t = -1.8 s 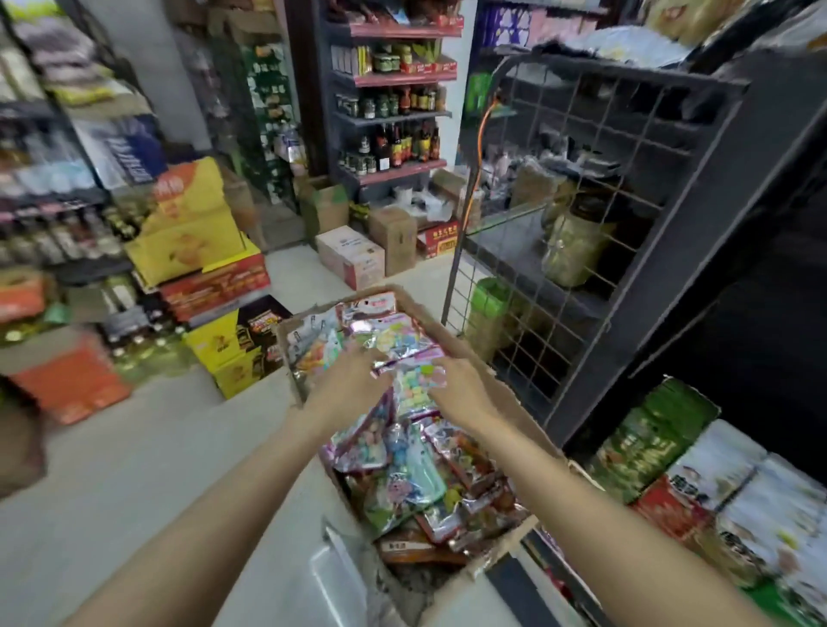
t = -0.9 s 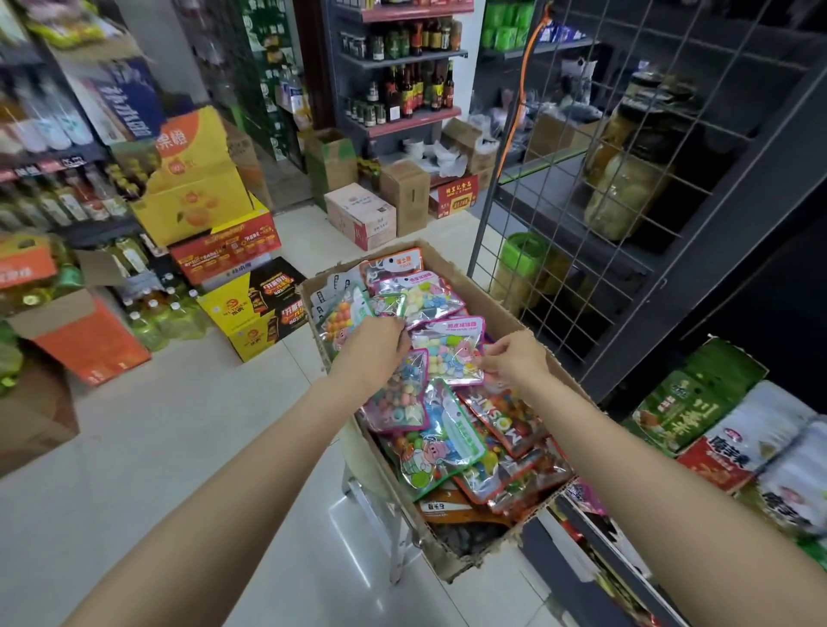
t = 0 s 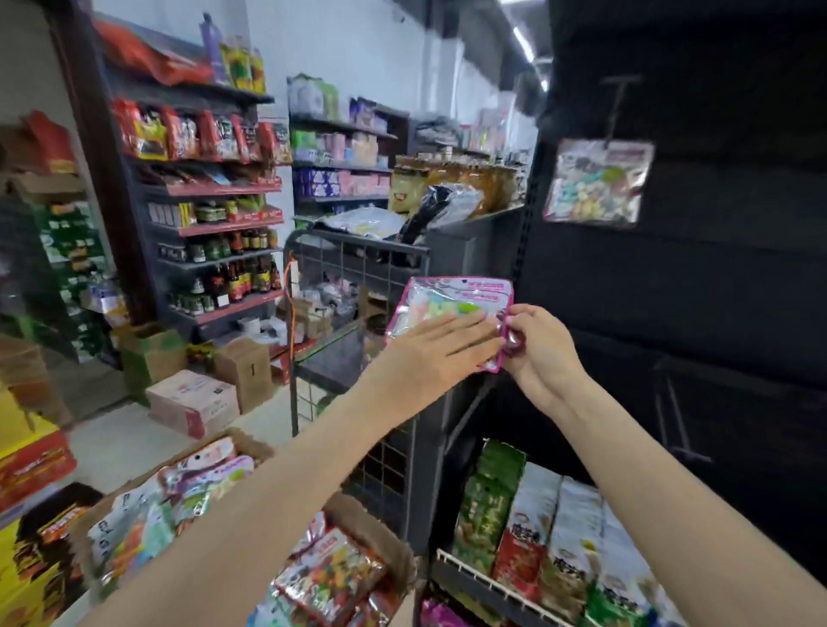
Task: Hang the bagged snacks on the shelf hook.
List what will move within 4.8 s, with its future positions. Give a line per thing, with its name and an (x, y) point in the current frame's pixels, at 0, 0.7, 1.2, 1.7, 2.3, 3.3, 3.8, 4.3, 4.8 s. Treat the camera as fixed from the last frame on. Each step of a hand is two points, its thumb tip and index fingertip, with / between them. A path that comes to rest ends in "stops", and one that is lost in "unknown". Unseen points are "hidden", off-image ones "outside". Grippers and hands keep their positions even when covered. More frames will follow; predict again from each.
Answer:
pink-edged bag of pastel candy: (452, 317) (606, 226) (629, 179) (620, 163) (607, 178) hidden hidden hidden hidden
pink-edged bag of pastel candy: (433, 300) (621, 167) (517, 201) (523, 187) (536, 190) (593, 179) (590, 191) (588, 190) (602, 177)
left hand: (476, 357)/(495, 339) (572, 180)/(578, 146) (502, 150)/(501, 124) (526, 142)/(526, 116) (539, 132)/(546, 103) (593, 117)/(597, 98) (584, 159)/(591, 119) (583, 196)/(587, 149) (575, 186)/(581, 172)
right hand: (507, 322)/(499, 311) (646, 202)/(644, 197) (679, 144)/(696, 91) (674, 123)/(646, 103) (619, 177)/(624, 138) (654, 122)/(646, 96) (633, 166)/(639, 118) (617, 201)/(637, 133) (608, 189)/(595, 171)

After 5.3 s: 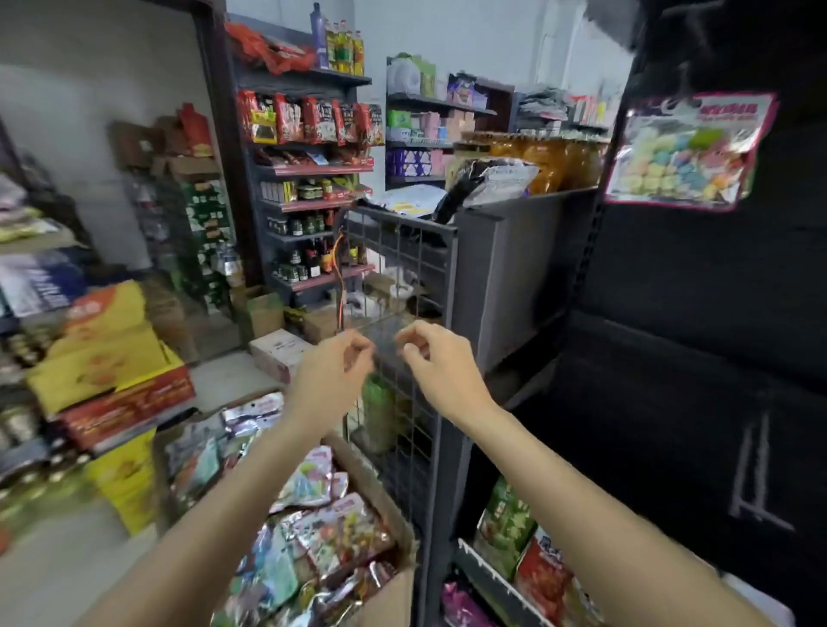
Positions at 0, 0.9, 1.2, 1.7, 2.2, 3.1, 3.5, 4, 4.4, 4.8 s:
pink-edged bag of pastel candy: (305, 478) (213, 556) (233, 492) (332, 361) (519, 289) (623, 226) (657, 158) (667, 136) (670, 144) (670, 157)
pink-edged bag of pastel candy: hidden (304, 490) (333, 466) (424, 360) (591, 252) (528, 291) (501, 243) (520, 236) (524, 233) (540, 233)
left hand: (365, 352)/(373, 354) (244, 534)/(249, 493) (252, 453)/(239, 456) (323, 328)/(313, 340) (515, 213)/(518, 245) (586, 173)/(555, 215) (552, 142)/(526, 163) (548, 146)/(550, 149) (550, 146)/(553, 143) (570, 141)/(572, 138)
right hand: (408, 343)/(393, 339) (290, 491)/(300, 491) (319, 466)/(327, 455) (372, 351)/(367, 360) (559, 266)/(556, 262) (633, 201)/(657, 196) (737, 99)/(714, 126) (739, 60)/(727, 92) (738, 70)/(736, 90) (732, 117)/(751, 132)

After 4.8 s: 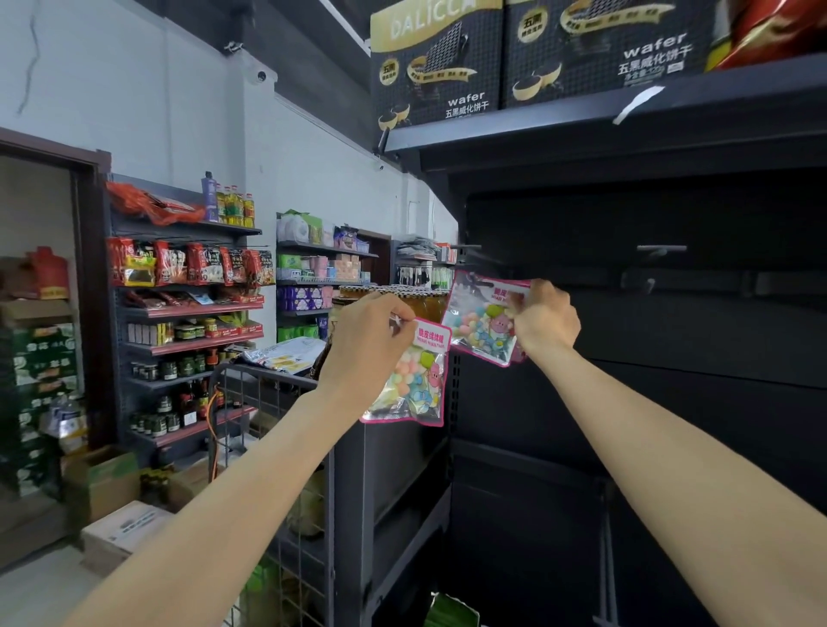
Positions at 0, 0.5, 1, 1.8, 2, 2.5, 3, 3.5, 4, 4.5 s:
pink-edged bag of pastel candy: (487, 318) (502, 283) hidden hidden hidden hidden hidden hidden hidden hidden
pink-edged bag of pastel candy: (410, 375) (455, 344) (470, 318) (487, 319) (485, 318) (483, 308) stops
left hand: (410, 318)/(412, 315) (444, 305)/(445, 283) (459, 282)/(458, 253) (479, 346)/(471, 292) (473, 337)/(473, 292) (433, 336)/(437, 319) (167, 602)/(172, 601) outside outside (99, 585)/(95, 599)
right hand: (517, 293)/(532, 300) (481, 289)/(487, 267) (489, 283)/(488, 256) (499, 333)/(513, 277) (497, 332)/(512, 279) (462, 346)/(453, 332) (230, 589)/(216, 588) outside outside (198, 571)/(172, 583)

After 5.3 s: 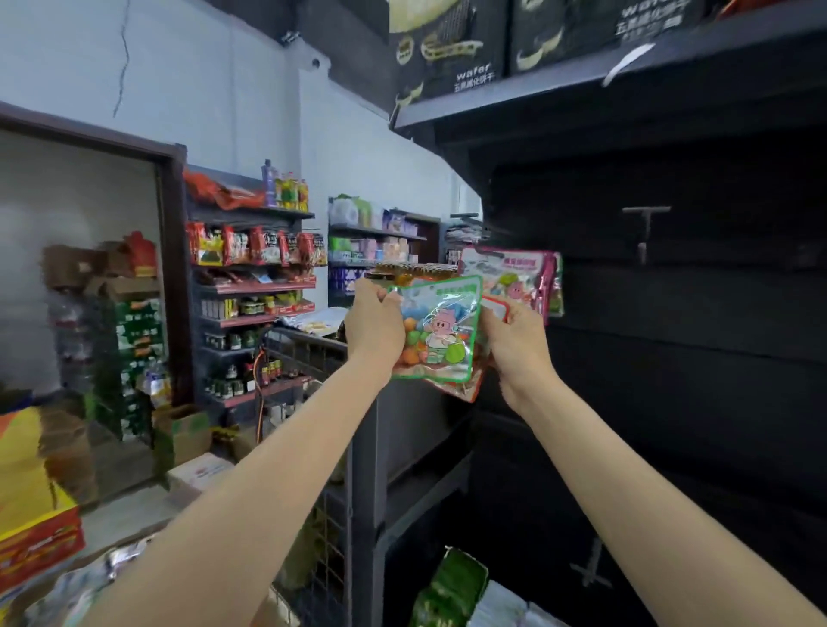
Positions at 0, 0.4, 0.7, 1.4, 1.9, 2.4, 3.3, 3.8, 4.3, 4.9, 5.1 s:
green-edged bag of candy balls: (433, 328) (414, 328) (416, 325) (422, 325) (436, 330) (454, 303) (473, 280) (477, 283) (492, 286) (480, 286) (480, 286)
red-edged bag of colorful candy: (476, 356) (485, 288) (481, 285) (491, 288) (500, 285) (548, 274) (548, 274) hidden hidden hidden hidden
left hand: (385, 288)/(387, 298) (369, 266)/(366, 277) (376, 260)/(374, 267) (383, 263)/(381, 272) (393, 272)/(393, 282) (412, 266)/(401, 249) (457, 268)/(453, 240) (454, 264)/(457, 248) (467, 299)/(475, 253) (449, 293)/(454, 278) (396, 327)/(403, 322)
right hand: (473, 303)/(457, 297) (492, 243)/(485, 250) (495, 240)/(487, 242) (496, 290)/(504, 249) (498, 298)/(504, 266) (464, 310)/(495, 239) (471, 277)/(490, 231) (471, 275)/(493, 233) (492, 311)/(510, 257) (470, 308)/(472, 289) (415, 339)/(402, 331)

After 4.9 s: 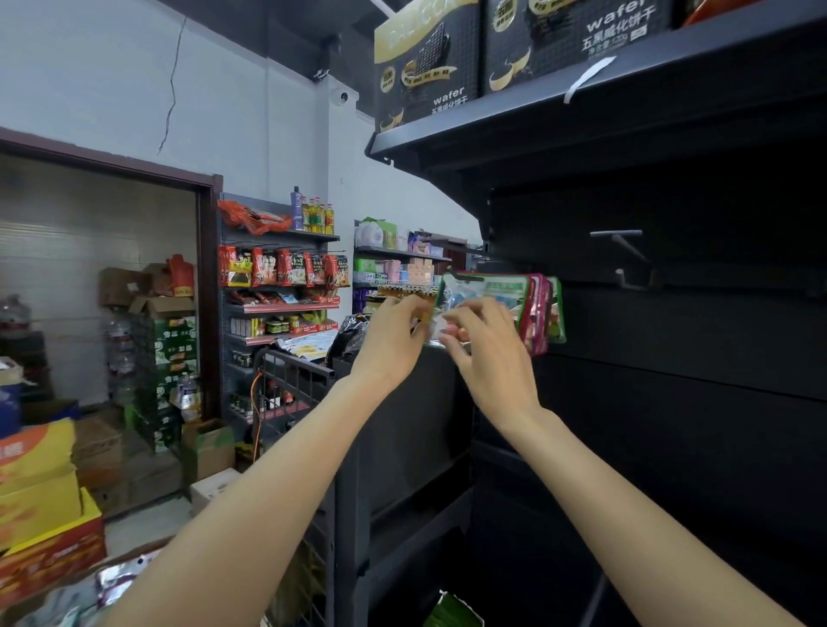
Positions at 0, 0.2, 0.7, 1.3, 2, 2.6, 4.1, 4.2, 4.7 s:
red-edged bag of jelly beans: hidden hidden outside outside outside outside (615, 337) (616, 339) (629, 328)
orange-edged bag of square candy: hidden hidden outside outside outside (365, 611) (509, 328) (501, 325) (515, 329)
left hand: (424, 321)/(431, 306) (365, 356)/(374, 351) (206, 549)/(209, 554) outside outside (379, 558)/(392, 534) (503, 305)/(521, 278) (500, 301)/(520, 288) (516, 297)/(528, 280)
right hand: (443, 337)/(446, 317) (382, 370)/(371, 361) (240, 576)/(234, 569) outside outside (496, 605)/outside (634, 307)/(645, 266) (637, 308)/(641, 268) (658, 337)/(664, 293)

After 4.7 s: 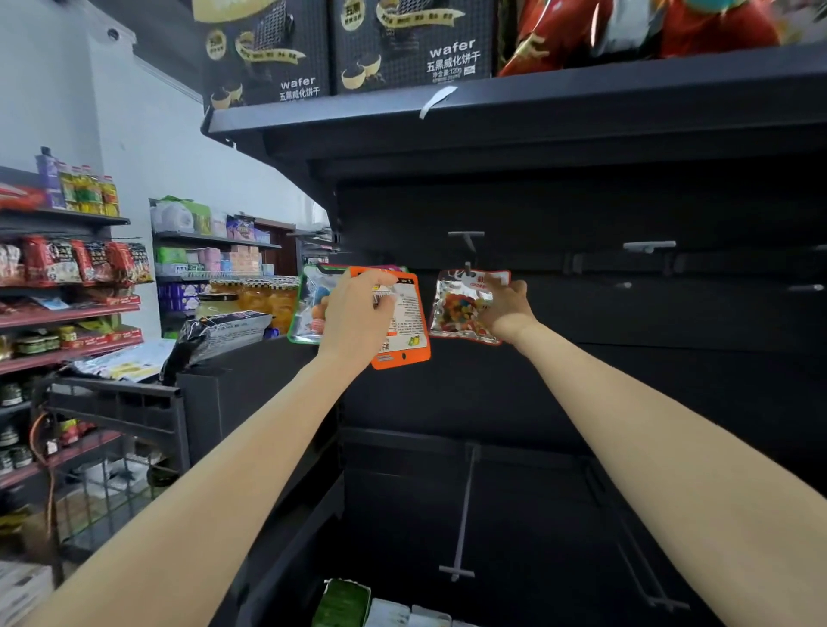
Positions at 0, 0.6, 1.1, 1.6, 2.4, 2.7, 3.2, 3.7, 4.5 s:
orange-edged bag of square candy: (394, 318) (437, 318) (463, 317) (612, 331) (626, 330) (599, 315) (582, 301) (574, 303) (582, 301)
left hand: (386, 288)/(394, 272) (419, 308)/(430, 312) (459, 334)/(437, 255) (617, 333)/(609, 275) (592, 339)/(585, 278) (575, 322)/(569, 270) (548, 322)/(557, 277) (503, 329)/(502, 273) (510, 305)/(510, 289)
right hand: (488, 312)/(488, 277) (458, 329)/(455, 296) (496, 295)/(511, 275) (637, 309)/(647, 265) (636, 316)/(651, 261) (609, 327)/(622, 264) (577, 322)/(596, 271) (555, 321)/(576, 275) (549, 321)/(547, 299)

